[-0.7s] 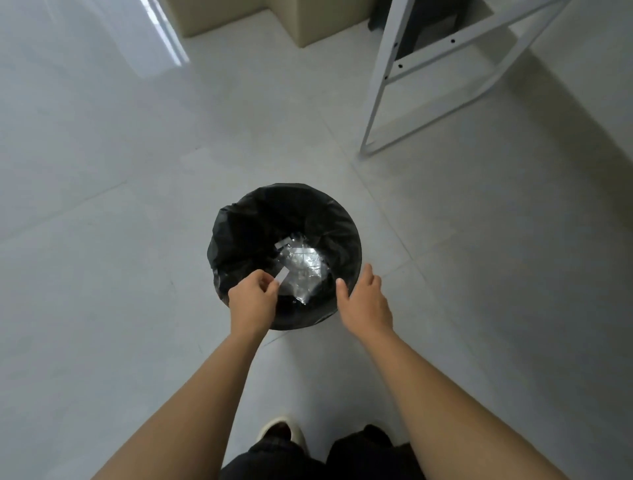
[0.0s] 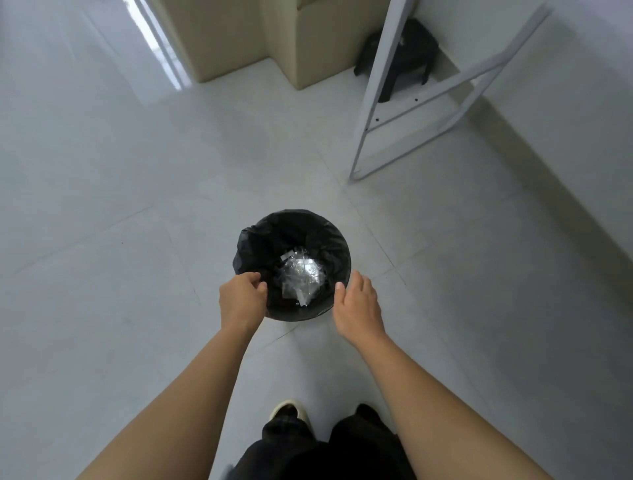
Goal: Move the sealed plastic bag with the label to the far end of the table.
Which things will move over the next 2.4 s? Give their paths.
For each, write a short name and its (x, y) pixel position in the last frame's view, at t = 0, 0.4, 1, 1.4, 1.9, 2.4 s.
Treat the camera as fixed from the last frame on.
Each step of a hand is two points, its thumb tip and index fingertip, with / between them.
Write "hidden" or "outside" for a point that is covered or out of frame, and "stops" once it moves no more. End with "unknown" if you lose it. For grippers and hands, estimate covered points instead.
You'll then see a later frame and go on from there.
left hand: (258, 281)/(262, 277) (504, 47)/(451, 68) unknown
right hand: (340, 281)/(354, 268) outside unknown

